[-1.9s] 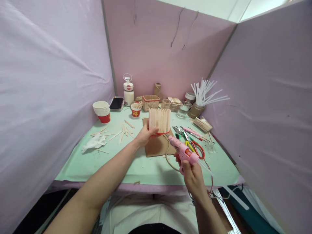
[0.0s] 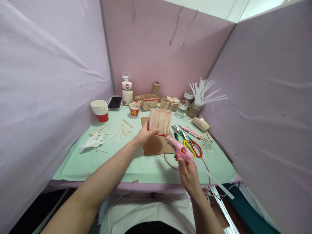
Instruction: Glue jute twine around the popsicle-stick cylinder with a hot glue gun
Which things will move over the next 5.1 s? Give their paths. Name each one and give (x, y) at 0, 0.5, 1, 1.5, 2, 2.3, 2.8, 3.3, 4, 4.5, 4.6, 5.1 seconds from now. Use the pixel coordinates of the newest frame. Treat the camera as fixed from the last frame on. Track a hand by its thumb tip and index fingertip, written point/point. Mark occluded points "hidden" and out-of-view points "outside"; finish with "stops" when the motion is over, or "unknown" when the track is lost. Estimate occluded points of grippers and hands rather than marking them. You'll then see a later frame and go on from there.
popsicle-stick cylinder with red base: (160, 122) (160, 122) (159, 121) (155, 117) (152, 115) (152, 116) (154, 118) (154, 118) (156, 119) stops
pink hot glue gun: hidden hidden (193, 147) (213, 153) stops
piece of jute twine: (167, 162) (167, 162) (167, 162) (167, 162) (166, 160) (166, 163) (167, 162) (166, 162) (175, 166) (172, 160) stops
left hand: (159, 130)/(156, 118) (159, 130)/(156, 118) (158, 128)/(156, 118) (154, 122)/(153, 116) (153, 121)/(149, 116) (153, 121)/(149, 116) (155, 123)/(151, 118) (155, 123)/(151, 118) (156, 124)/(152, 119) (157, 125)/(152, 119) (157, 126)/(152, 119) (158, 128)/(152, 119)

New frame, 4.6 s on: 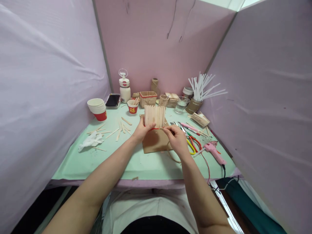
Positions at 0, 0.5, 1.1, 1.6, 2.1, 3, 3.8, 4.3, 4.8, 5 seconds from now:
left hand: (155, 123)/(150, 116) (156, 125)/(151, 117) (158, 127)/(152, 116) (161, 131)/(154, 117) (161, 131)/(154, 117) (158, 128)/(155, 116) (157, 126)/(151, 114) (157, 127)/(151, 116) (157, 126)/(154, 117) (154, 125)/(154, 117)
right hand: (165, 128)/(163, 131) (163, 129)/(163, 132) (162, 130)/(164, 134) (163, 131)/(167, 134) (164, 131)/(167, 134) (165, 129)/(169, 133) (161, 127)/(163, 131) stops

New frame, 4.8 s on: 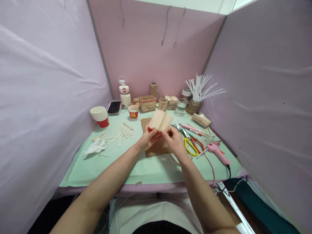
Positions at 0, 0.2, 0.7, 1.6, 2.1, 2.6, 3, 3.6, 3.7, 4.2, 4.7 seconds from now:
popsicle-stick cylinder with red base: (160, 122) (159, 121) (158, 120) (157, 118) (151, 114) (151, 115) (155, 117) (156, 118) stops
pink hot glue gun: (216, 151) (216, 151) (216, 151) (216, 151) (215, 147) (216, 147) (224, 138) (179, 152) (178, 152) (171, 156) (170, 155)
piece of jute twine: (173, 159) (172, 159) (171, 158) (185, 154) (165, 156) (161, 156) (160, 157) stops
right hand: (162, 131)/(165, 135) (161, 130)/(164, 135) (160, 133)/(162, 134) (161, 137)/(160, 138) (211, 144)/(214, 142) (216, 148)/(221, 148) (222, 142)/(213, 140) (177, 161)/(171, 156) (175, 161)/(170, 157) (170, 165)/(167, 161) (170, 166)/(167, 161)

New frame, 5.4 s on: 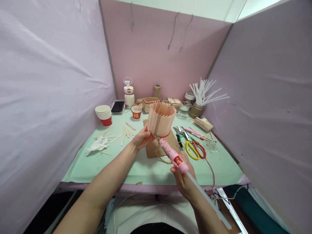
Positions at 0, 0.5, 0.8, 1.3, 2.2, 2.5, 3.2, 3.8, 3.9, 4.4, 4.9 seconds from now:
pink hot glue gun: (174, 157) (177, 157) (178, 157) (180, 156) (184, 155) (188, 152) (216, 156) (219, 160) stops
piece of jute twine: (159, 158) (160, 158) (160, 158) (160, 158) (160, 158) (160, 158) (161, 159) (165, 161) (172, 162) (166, 131) (166, 131)
left hand: (151, 133)/(156, 119) (151, 132)/(155, 119) (151, 132)/(155, 120) (151, 132)/(155, 119) (150, 130)/(154, 119) (150, 131)/(154, 121) (153, 130)/(154, 119) (156, 129)/(152, 117) (155, 128)/(152, 117) (156, 128)/(154, 119) (154, 126)/(157, 118)
right hand: (172, 165)/(171, 163) (175, 164)/(173, 164) (175, 164)/(174, 163) (178, 163)/(177, 164) (181, 161)/(180, 161) (184, 158)/(183, 159) (211, 153)/(215, 154) (164, 137)/(163, 138) (167, 135)/(165, 137) (170, 131)/(169, 135) (170, 129)/(170, 133)

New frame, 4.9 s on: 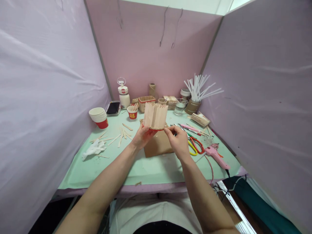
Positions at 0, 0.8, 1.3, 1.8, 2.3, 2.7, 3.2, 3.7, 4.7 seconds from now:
popsicle-stick cylinder with red base: (156, 116) (155, 116) (160, 118) (161, 121) (160, 121) (159, 121) (155, 119) (152, 115) (149, 115)
piece of jute twine: (162, 129) (170, 146) (171, 149) (169, 151) (168, 151) (168, 150) (166, 145) (161, 135) (156, 151)
left hand: (149, 125)/(152, 117) (143, 120)/(158, 121) (151, 123)/(155, 120) (157, 130)/(154, 120) (160, 133)/(155, 121) (161, 135)/(153, 118) (156, 129)/(149, 118) (152, 128)/(151, 117) (141, 125)/(149, 116)
right hand: (165, 128)/(166, 132) (163, 129)/(164, 126) (166, 128)/(163, 124) (165, 131)/(164, 124) (163, 133)/(163, 125) (163, 131)/(165, 124) (161, 134)/(166, 124) (159, 143)/(161, 136) (208, 148)/(214, 143)

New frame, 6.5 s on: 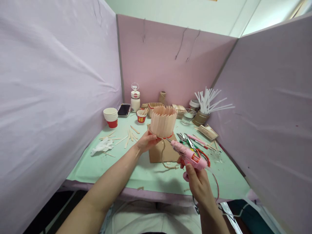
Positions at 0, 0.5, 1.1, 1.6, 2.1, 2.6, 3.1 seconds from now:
pink hot glue gun: (191, 157) (181, 158) (180, 160) (181, 160) (183, 160) (185, 159) (188, 159)
right hand: (185, 162)/(180, 164) (177, 165)/(174, 161) (175, 165)/(173, 164) (176, 166)/(175, 165) (178, 165)/(175, 161) (179, 166)/(175, 159) (182, 164)/(178, 155)

